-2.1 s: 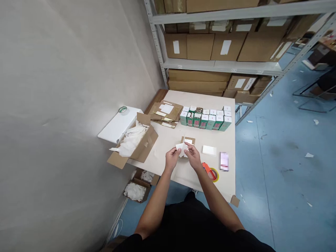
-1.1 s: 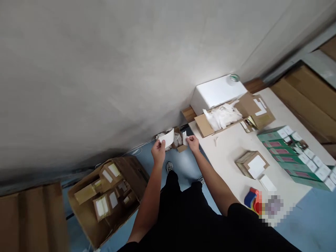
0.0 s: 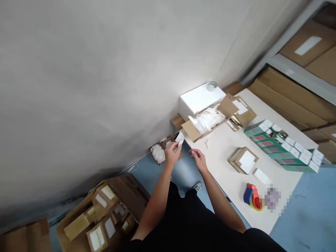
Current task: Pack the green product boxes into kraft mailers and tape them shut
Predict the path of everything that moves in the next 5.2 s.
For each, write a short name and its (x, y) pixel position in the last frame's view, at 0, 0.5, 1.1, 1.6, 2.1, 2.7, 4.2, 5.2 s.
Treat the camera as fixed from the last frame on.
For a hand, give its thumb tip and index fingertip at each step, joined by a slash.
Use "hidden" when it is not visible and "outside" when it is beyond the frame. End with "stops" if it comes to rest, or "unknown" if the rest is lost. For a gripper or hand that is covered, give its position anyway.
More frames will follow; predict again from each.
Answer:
white shipping label: (180, 139) (248, 151) (262, 158) (249, 158) (245, 157) (243, 156) hidden hidden
small taped kraft mailer box: (243, 160) (243, 160) (243, 160) (243, 160) (243, 160) (243, 160) (236, 146) (231, 150)
left hand: (180, 144)/(181, 144) (247, 162)/(246, 162) (256, 161)/(249, 157) (241, 157)/(238, 155) (236, 155)/(235, 154) (235, 155)/(235, 155) unknown
right hand: (192, 151)/(191, 150) (257, 159)/(252, 161) (266, 162)/(262, 163) unknown

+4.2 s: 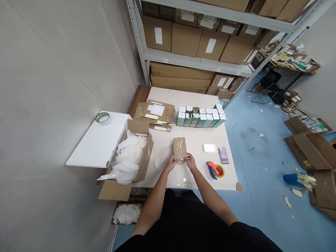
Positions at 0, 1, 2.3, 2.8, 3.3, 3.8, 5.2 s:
small taped kraft mailer box: (180, 149) (170, 174) outside outside hidden hidden hidden
right hand: (184, 158)/(185, 154) (186, 181)/(181, 171) outside outside outside (184, 187)/(179, 179) (212, 167)/(215, 166)

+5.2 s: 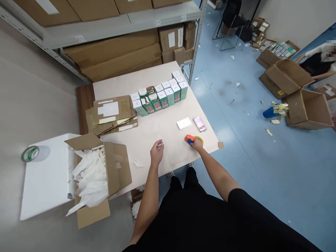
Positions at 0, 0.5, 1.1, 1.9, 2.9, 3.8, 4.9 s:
orange and blue tape dispenser: (193, 141) (181, 135) (184, 138) (152, 138) (76, 180) (91, 181) (51, 201)
left hand: (162, 144)/(162, 140) (170, 132)/(171, 128) (184, 138)/(182, 140) (101, 174)/(49, 162) (29, 191)/(54, 173) (39, 199)/(16, 194) outside
right hand: (190, 142)/(192, 140) (184, 141)/(185, 136) (187, 145)/(186, 139) (155, 145)/(156, 140) (87, 189)/(92, 177) (91, 190)/(99, 178) (50, 212)/(62, 197)

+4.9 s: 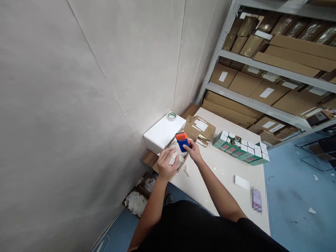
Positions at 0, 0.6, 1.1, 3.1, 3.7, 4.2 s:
orange and blue tape dispenser: (183, 141) (165, 133) (164, 130) stops
green product box with white top: (220, 141) (220, 141) (220, 141) (219, 145) (219, 168) (219, 172)
left hand: (178, 156)/(178, 148) (139, 150)/(138, 144) (155, 141)/(154, 137) (219, 147)/(220, 141) (215, 169)/(220, 166) (214, 170)/(219, 165)
right hand: (183, 145)/(184, 143) (164, 137)/(165, 135) (171, 137)/(173, 131) (221, 150)/(222, 143) (223, 175)/(222, 169) (219, 178)/(225, 171)

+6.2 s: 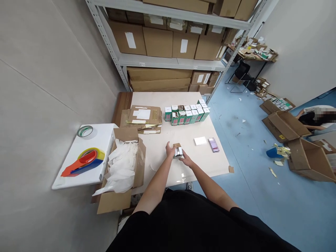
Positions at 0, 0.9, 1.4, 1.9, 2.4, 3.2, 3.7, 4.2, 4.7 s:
cream tumbler with metal lid: hidden (180, 152) (180, 151) (178, 150) (182, 136) (187, 129) (195, 128) stops
left hand: (175, 145)/(173, 142) (180, 156)/(178, 146) (180, 157)/(178, 147) (179, 158)/(178, 147) (179, 159)/(176, 146) (194, 131)/(185, 118) (202, 124)/(180, 105) (201, 120)/(174, 104) (202, 122)/(174, 107)
right hand: (179, 158)/(180, 148) (181, 150)/(181, 151) (185, 149)/(186, 147) (178, 155)/(180, 151) (182, 132)/(186, 126) (194, 130)/(193, 112) (197, 140)/(202, 116) (200, 141)/(204, 115) (200, 144)/(204, 118)

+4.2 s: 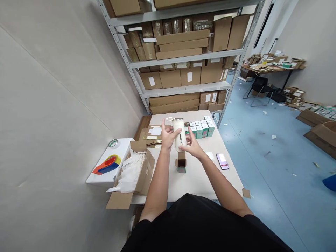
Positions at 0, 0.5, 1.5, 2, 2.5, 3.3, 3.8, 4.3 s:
cream tumbler with metal lid: (180, 135) (180, 136) (188, 140) (191, 140) (187, 140) (179, 153) (181, 161) (181, 163)
left hand: (180, 130)/(163, 119) (179, 131)/(163, 121) (191, 134)/(176, 123) (194, 134)/(180, 122) (183, 131)/(170, 124) (180, 150)/(176, 140) (181, 164)/(180, 153) (172, 160)/(173, 158)
right hand: (180, 147)/(189, 127) (179, 150)/(189, 129) (189, 152)/(199, 133) (191, 150)/(201, 131) (186, 150)/(197, 133) (186, 163)/(189, 159) (185, 164)/(187, 166) (184, 164)/(185, 165)

